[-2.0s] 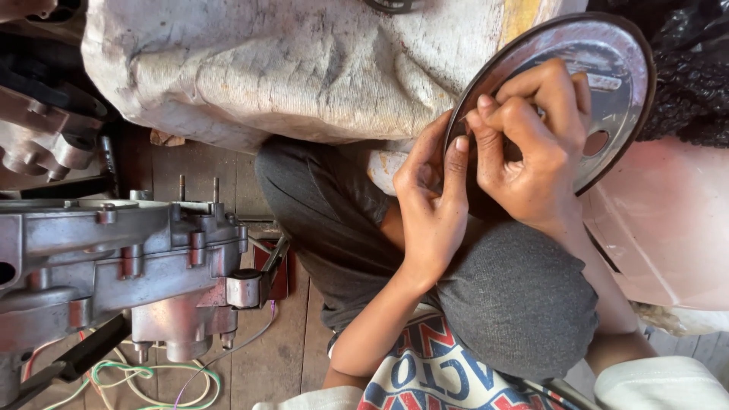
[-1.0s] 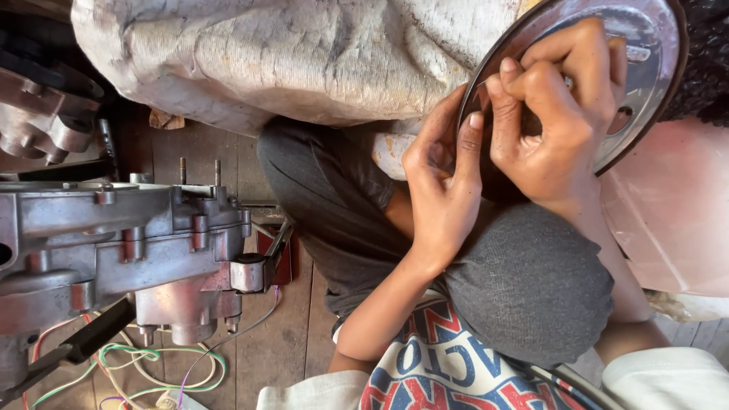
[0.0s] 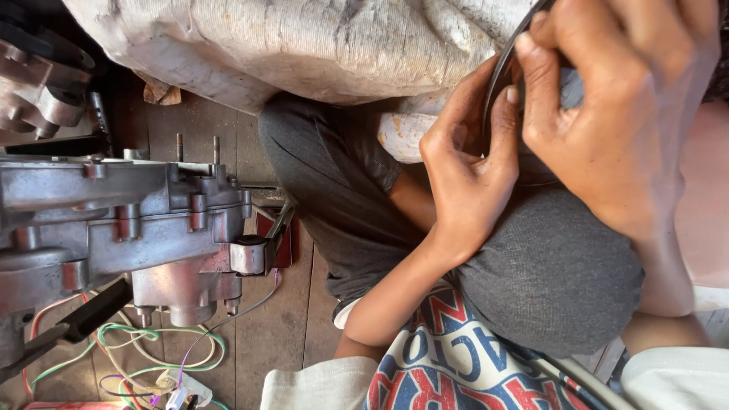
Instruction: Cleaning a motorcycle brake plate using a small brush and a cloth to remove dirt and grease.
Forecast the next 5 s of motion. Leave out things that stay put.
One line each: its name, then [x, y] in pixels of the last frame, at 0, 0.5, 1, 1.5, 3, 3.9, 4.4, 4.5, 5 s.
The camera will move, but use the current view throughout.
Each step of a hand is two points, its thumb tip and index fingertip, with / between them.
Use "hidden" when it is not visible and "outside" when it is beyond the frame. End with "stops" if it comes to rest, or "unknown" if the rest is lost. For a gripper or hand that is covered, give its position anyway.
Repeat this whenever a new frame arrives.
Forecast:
round metal brake plate: [609, 57] [601, 72] [598, 75] [604, 79] [639, 42] [636, 40] stops
left hand: [514, 106]/[500, 58] [511, 109]/[497, 64] [511, 111]/[499, 67] [512, 110]/[502, 68] [523, 79]/[518, 24] [524, 76]/[513, 27] [528, 75]/[516, 26] [529, 74]/[516, 26] [540, 38]/outside
right hand: [533, 37]/[543, 37] [520, 50]/[535, 60] [523, 44]/[538, 55] [529, 57]/[539, 67] outside/[566, 16] outside/[564, 35] outside/[566, 29] outside/[569, 33] outside

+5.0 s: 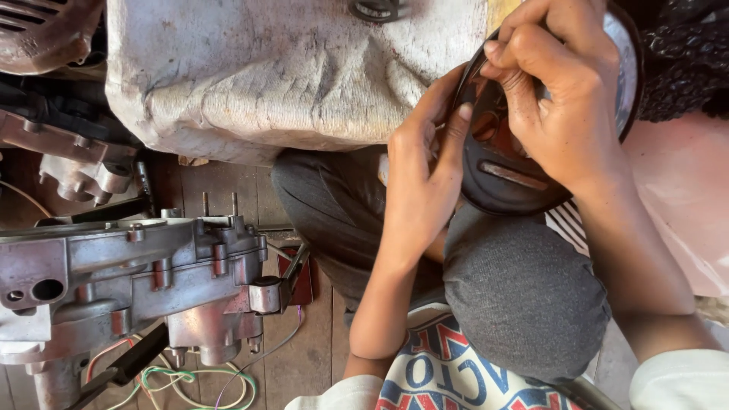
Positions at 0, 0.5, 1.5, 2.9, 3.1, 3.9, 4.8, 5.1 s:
round metal brake plate: [547, 107] [545, 107] [546, 102] [531, 132] stops
left hand: [468, 112]/[467, 68] [464, 96]/[469, 60] [466, 100]/[467, 66] [451, 122]/[455, 96] [452, 123]/[455, 97] [453, 118]/[459, 97] stops
right hand: [478, 46]/[497, 73] [484, 40]/[489, 55] [474, 42]/[490, 66] [485, 83]/[511, 121] [487, 84]/[513, 124] [492, 78]/[507, 112] [497, 92]/[507, 96] [496, 95]/[508, 86]

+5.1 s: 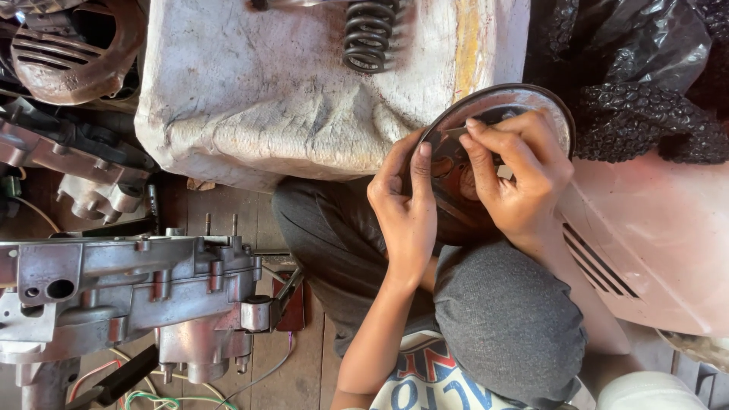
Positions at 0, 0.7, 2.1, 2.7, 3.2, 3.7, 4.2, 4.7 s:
right hand: [462, 135]/[470, 128] [458, 126]/[460, 129] [455, 133]/[464, 143] [458, 129]/[464, 140] [460, 125]/[463, 143] [464, 118]/[464, 144] [476, 115]/[470, 145] [455, 113]/[464, 134]

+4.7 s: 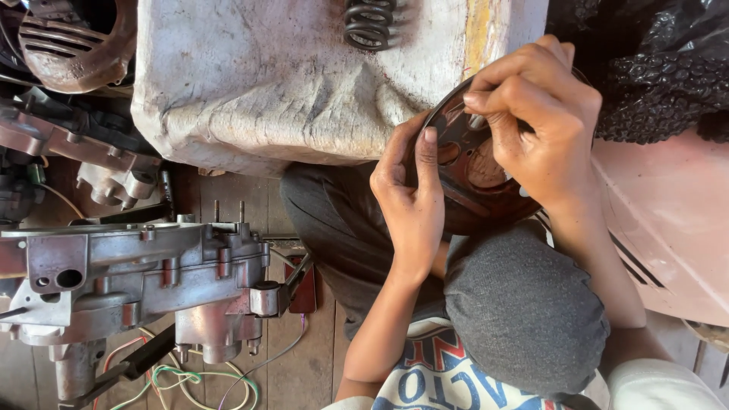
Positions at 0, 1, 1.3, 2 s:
right hand: [462, 89]/[472, 113] [461, 87]/[474, 131] stops

